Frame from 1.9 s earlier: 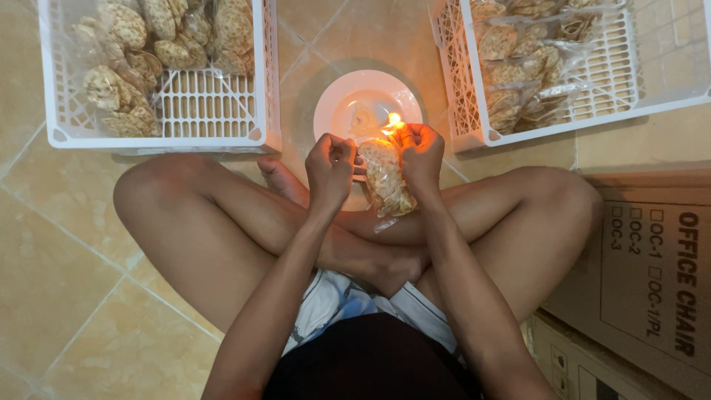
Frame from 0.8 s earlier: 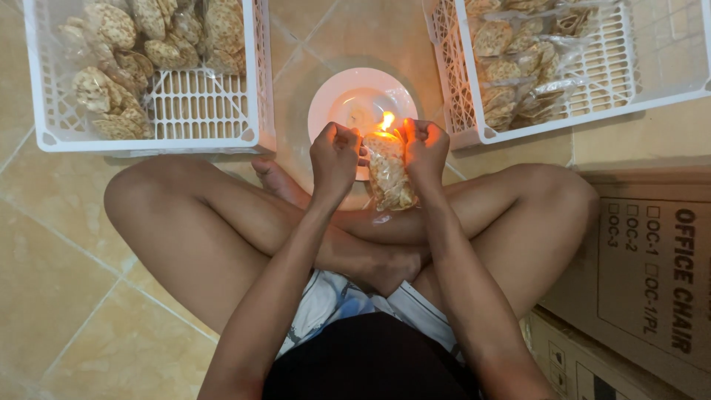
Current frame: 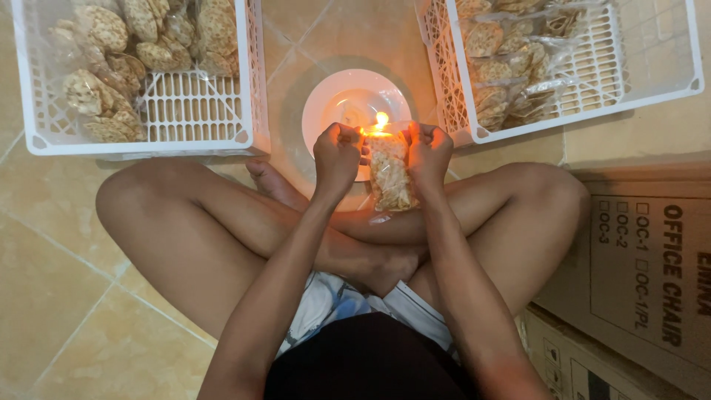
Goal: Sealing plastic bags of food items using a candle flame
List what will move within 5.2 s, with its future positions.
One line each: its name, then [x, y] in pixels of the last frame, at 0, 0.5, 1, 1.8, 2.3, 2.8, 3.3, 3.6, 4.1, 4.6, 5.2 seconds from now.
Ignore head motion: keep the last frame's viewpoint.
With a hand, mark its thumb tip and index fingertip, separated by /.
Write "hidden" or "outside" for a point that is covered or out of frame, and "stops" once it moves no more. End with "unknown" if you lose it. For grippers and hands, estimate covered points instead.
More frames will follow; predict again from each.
clear plastic bag of chips: [390, 172] [394, 173] [398, 174] [387, 176] [380, 177] [372, 177] [364, 178] [359, 178] [365, 176] [377, 171] [390, 171]
left hand: [358, 133]/[363, 139] [363, 131]/[370, 138] [369, 131]/[374, 139] [354, 135]/[363, 139] [349, 137]/[357, 143] [338, 136]/[347, 142] [325, 142]/[333, 147] [321, 143]/[328, 147] [328, 140]/[337, 145] [342, 131]/[350, 136] [356, 131]/[365, 133]
right hand: [417, 123]/[412, 130] [429, 126]/[423, 134] [434, 131]/[428, 138] [422, 129]/[417, 137] [414, 128]/[410, 135] [400, 128]/[396, 135] [388, 129]/[383, 134] [384, 130]/[380, 136] [389, 126]/[384, 132] [408, 121]/[402, 126] [427, 125]/[421, 132]

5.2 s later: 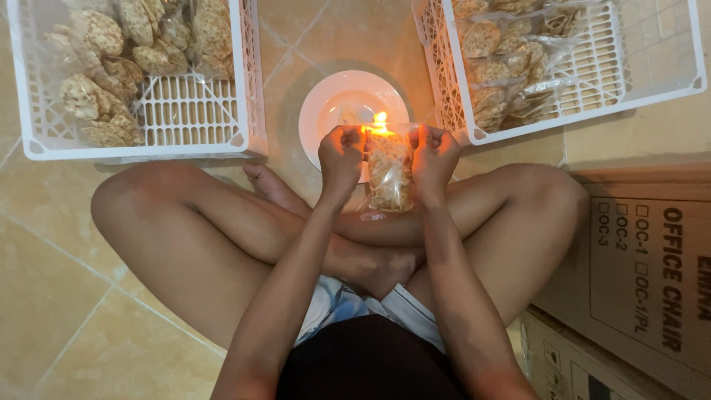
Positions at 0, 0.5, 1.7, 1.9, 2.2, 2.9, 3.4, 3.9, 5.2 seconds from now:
clear plastic bag of chips: [390, 171] [400, 175] [394, 175] [391, 175] [388, 174] [377, 174] [371, 172] stops
left hand: [356, 131]/[365, 133] [370, 133]/[376, 137] [364, 135]/[371, 139] [360, 132]/[369, 137] [359, 136]/[366, 140] [345, 134]/[351, 140] [337, 131]/[345, 140] [334, 131]/[342, 138] [334, 150]/[338, 149]
right hand: [428, 125]/[421, 133] [441, 133]/[434, 141] [434, 130]/[426, 139] [431, 130]/[422, 140] [426, 130]/[417, 139] [416, 128]/[409, 136] [406, 125]/[398, 135] [401, 125]/[394, 132] [385, 126]/[384, 127]

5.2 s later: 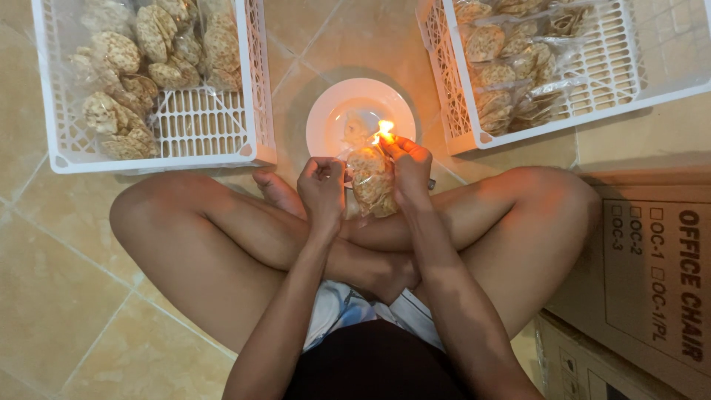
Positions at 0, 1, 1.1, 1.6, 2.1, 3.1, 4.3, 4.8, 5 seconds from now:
clear plastic bag of chips: [370, 180] [380, 179] [382, 180] [393, 180] [407, 184] [438, 195] [429, 188] [426, 184] [423, 185]
left hand: [336, 163]/[341, 162] [348, 156]/[352, 157] [349, 156]/[354, 155] [361, 148]/[365, 146] [372, 153]/[384, 151] [406, 167]/[412, 162] [411, 172]/[401, 162] [411, 165]/[402, 155] [408, 166]/[401, 156]
right hand: [387, 137]/[387, 138] [397, 136]/[398, 135] [399, 134]/[400, 133] [418, 136]/[420, 138] [438, 142]/[436, 148] [469, 148]/[472, 150] [460, 141]/[459, 145] [456, 140]/[456, 144] [454, 141]/[453, 144]

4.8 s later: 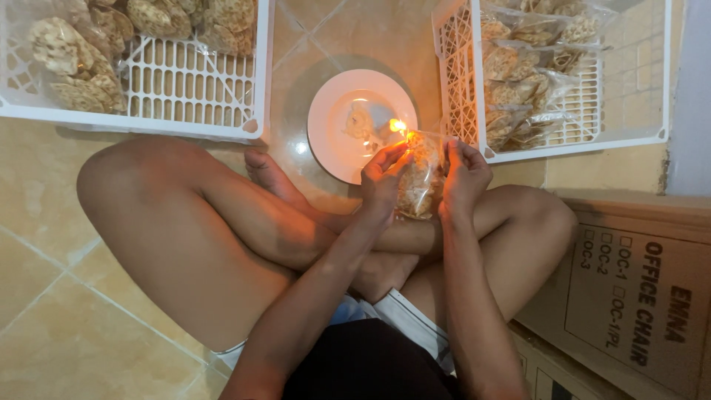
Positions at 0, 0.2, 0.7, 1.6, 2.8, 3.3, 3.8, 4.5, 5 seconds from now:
clear plastic bag of chips: [419, 177] [416, 176] [409, 176] [393, 177] [380, 173] [375, 171] [378, 170] [384, 170] [390, 168]
left hand: [412, 155]/[403, 143] [409, 155]/[401, 143] [402, 154]/[394, 145] [383, 154]/[373, 143] [368, 154]/[357, 139] [371, 151]/[357, 136] [378, 154]/[362, 144] [390, 152]/[370, 142] [397, 148]/[378, 137]
right hand: [457, 141]/[455, 145] [456, 141]/[453, 144] [444, 139]/[442, 142] [425, 136]/[424, 139] [402, 133]/[406, 133] [400, 142]/[393, 147] [394, 137]/[392, 140] [401, 136]/[396, 144] [410, 134]/[403, 144]

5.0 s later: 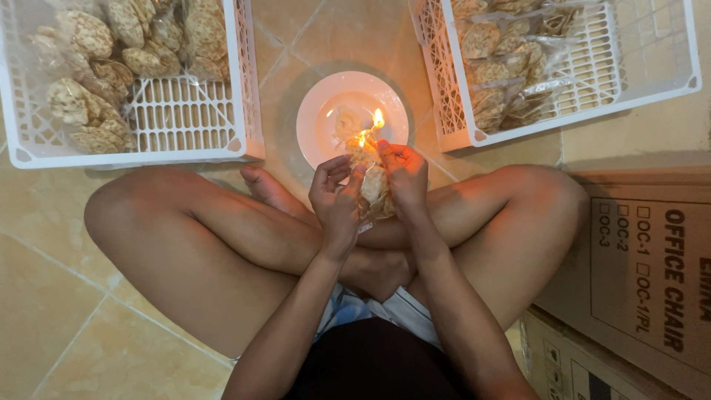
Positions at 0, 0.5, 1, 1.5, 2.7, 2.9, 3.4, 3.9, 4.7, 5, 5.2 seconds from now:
clear plastic bag of chips: [370, 180] [374, 176] [379, 171] [383, 171] [411, 180] [414, 179] [405, 176] [400, 178] [383, 180] [378, 179] [375, 179]
left hand: [366, 161]/[347, 153] [369, 156]/[351, 148] [370, 149]/[354, 142] [373, 149]/[360, 139] [393, 158]/[389, 153] [391, 162]/[393, 156] [398, 168]/[390, 152] [391, 170]/[386, 154] [372, 175]/[363, 161] [367, 173]/[358, 162] [363, 173]/[355, 161]
right hand: [386, 141]/[383, 151] [389, 137]/[386, 149] [396, 135]/[393, 148] [404, 138]/[400, 149] [412, 164]/[438, 161] [415, 164]/[442, 160] [414, 162]/[437, 157] [405, 161]/[425, 156] [390, 162]/[409, 158] [382, 162]/[403, 156] [380, 161]/[399, 155]

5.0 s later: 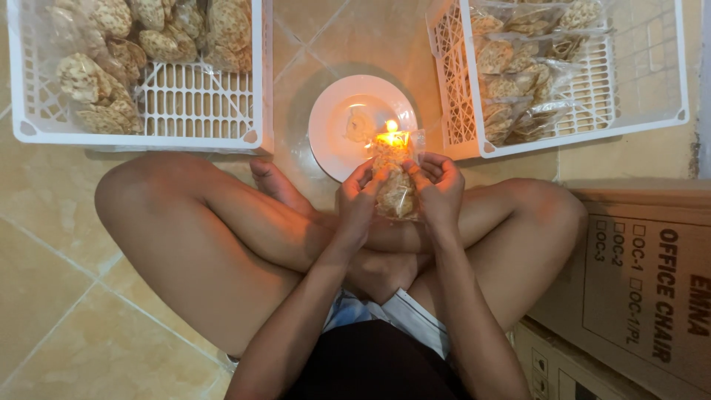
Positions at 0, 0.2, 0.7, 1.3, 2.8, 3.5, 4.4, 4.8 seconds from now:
clear plastic bag of chips: [396, 176] [393, 175] [388, 174] [385, 176] [373, 169] [384, 163] [397, 164] [402, 172]
left hand: [387, 168]/[377, 157] [384, 167]/[375, 155] [381, 166]/[373, 153] [377, 166]/[368, 152] [380, 167]/[361, 145] [397, 162]/[379, 139] [411, 156]/[395, 135] [415, 161]/[398, 142]
right hand: [403, 160]/[422, 156] [401, 157]/[419, 154] [399, 155]/[415, 153] [395, 156]/[409, 155] [381, 161]/[382, 154] [394, 156]/[393, 153] [407, 158]/[406, 157] [413, 166]/[419, 164]

